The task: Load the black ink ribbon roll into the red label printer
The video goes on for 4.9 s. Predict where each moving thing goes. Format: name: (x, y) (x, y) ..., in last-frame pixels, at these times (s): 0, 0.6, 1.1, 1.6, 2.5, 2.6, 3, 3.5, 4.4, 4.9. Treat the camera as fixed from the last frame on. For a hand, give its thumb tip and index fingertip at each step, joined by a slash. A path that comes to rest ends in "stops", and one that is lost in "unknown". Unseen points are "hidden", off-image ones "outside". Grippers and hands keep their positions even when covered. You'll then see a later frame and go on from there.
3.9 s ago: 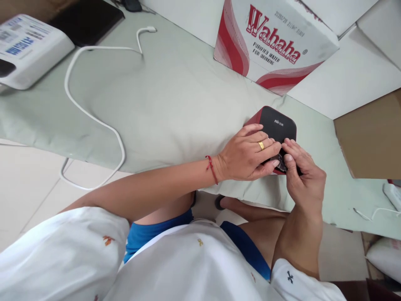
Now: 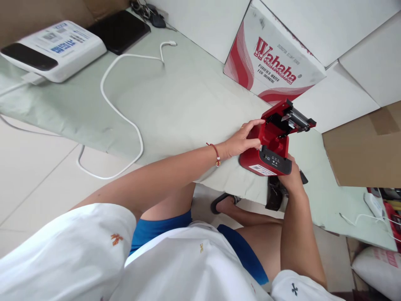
black ink ribbon roll: (297, 179) (290, 184) stops
black ink ribbon roll: (274, 193) (313, 181) (277, 149) (270, 153) (268, 151) (270, 150) (277, 164) (277, 165) (276, 161) (272, 151)
left hand: (260, 147)/(267, 124) (261, 147)/(268, 124) (262, 147)/(268, 125) (262, 147)/(268, 125) (262, 145)/(269, 126) (264, 145)/(269, 128) (271, 166)/(277, 153) (268, 169)/(275, 165) (264, 144)/(272, 127) (257, 147)/(267, 120)
right hand: (275, 163)/(271, 159) (309, 183)/(306, 176) (280, 148)/(275, 139) (274, 146)/(268, 142) (275, 164)/(268, 151) (273, 174)/(271, 156) (304, 166)/(301, 157) (336, 141)/(306, 132) (281, 169)/(275, 156) (273, 177)/(273, 163)

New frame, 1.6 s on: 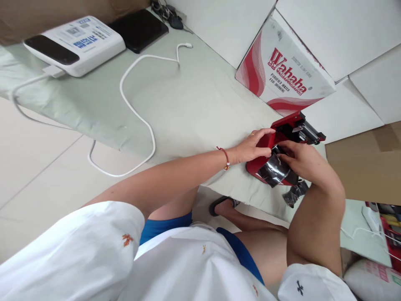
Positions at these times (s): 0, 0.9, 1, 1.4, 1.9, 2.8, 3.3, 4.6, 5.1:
red label printer with black lid: (273, 156) (273, 156) (274, 156) (280, 156) (282, 154) (281, 156) (277, 158) stops
black ink ribbon roll: (276, 161) (276, 160) (278, 159) (284, 174) (285, 175) (285, 171) (282, 161) (303, 183) (294, 193)
left hand: (269, 154)/(275, 133) (269, 152)/(276, 134) (270, 153)/(276, 136) (277, 174)/(283, 162) (275, 177)/(281, 174) (272, 152)/(281, 136) (263, 154)/(275, 129) (245, 222)/(249, 229) (312, 245)/(305, 264)
right hand: (280, 154)/(274, 150) (281, 173)/(276, 159) (279, 183)/(278, 165) (310, 177)/(307, 168) (343, 155)/(312, 143) (287, 179)/(281, 165) (278, 186)/(280, 172) (303, 173)/(305, 173) unknown

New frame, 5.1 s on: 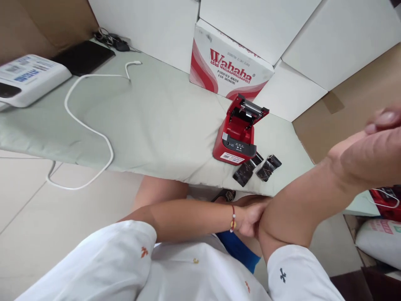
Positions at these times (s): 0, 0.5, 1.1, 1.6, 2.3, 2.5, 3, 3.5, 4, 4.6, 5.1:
black ink ribbon roll: (269, 167) (269, 167) (270, 162) (248, 140) (238, 139) (238, 135) (237, 130) (239, 138) stops
left hand: (285, 207)/(287, 228) (277, 172)/(271, 183) (219, 118)/(220, 123) (220, 121)/(220, 125) (224, 118)/(223, 121) (230, 121)/(228, 116) (223, 102)/(227, 102) (233, 107)/(238, 123) (231, 130)/(234, 133) (227, 143)/(239, 123) (222, 140)/(228, 103)

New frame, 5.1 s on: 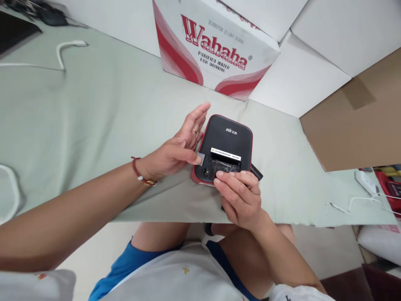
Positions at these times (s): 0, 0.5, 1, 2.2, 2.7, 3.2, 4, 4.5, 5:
red label printer with black lid: (224, 151) (223, 151) (223, 153) (222, 154) (224, 156) (222, 156) (217, 157) (218, 156) (221, 156)
black ink ribbon roll: (224, 168) (223, 151) (228, 155) (269, 165) stops
black ink ribbon roll: (225, 217) (225, 217) (225, 217) (225, 217) (225, 217) (281, 215) (224, 147) (225, 142) (229, 154)
left hand: (203, 163)/(212, 104) (204, 162)/(215, 110) (206, 156)/(217, 114) (210, 146)/(218, 118) stops
right hand: (227, 192)/(214, 179) (232, 196)/(218, 184) (235, 148)/(230, 143) (278, 158)/(280, 151) (254, 166)/(251, 157) (319, 208)/(295, 187) (230, 149)/(228, 146) (228, 143)/(225, 137) (230, 151)/(226, 148)

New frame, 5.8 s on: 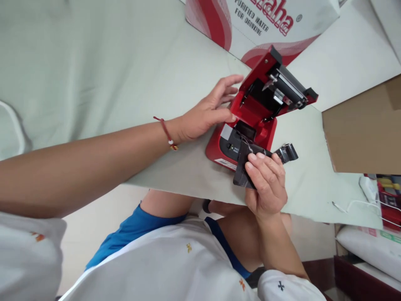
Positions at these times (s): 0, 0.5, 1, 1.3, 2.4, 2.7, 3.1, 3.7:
red label printer with black lid: (244, 134) (246, 136) (253, 129) (255, 129) (245, 136) (246, 132) stops
black ink ribbon roll: (246, 138) (248, 138) (250, 159) (249, 160) (250, 147) (251, 140) (249, 138) (322, 143)
left hand: (233, 121)/(246, 81) (240, 86)/(266, 69) (236, 111)/(251, 124) (239, 124)/(247, 127) (224, 132)/(248, 78) (223, 133)/(251, 82) (224, 133)/(250, 82) (227, 130)/(253, 83)
right hand: (253, 179)/(246, 166) (254, 178)/(246, 161) (253, 180)/(247, 168) (257, 180)/(246, 169) (255, 187)/(248, 171) (293, 162)/(272, 149) (257, 136)/(251, 133) (315, 149)/(317, 135)

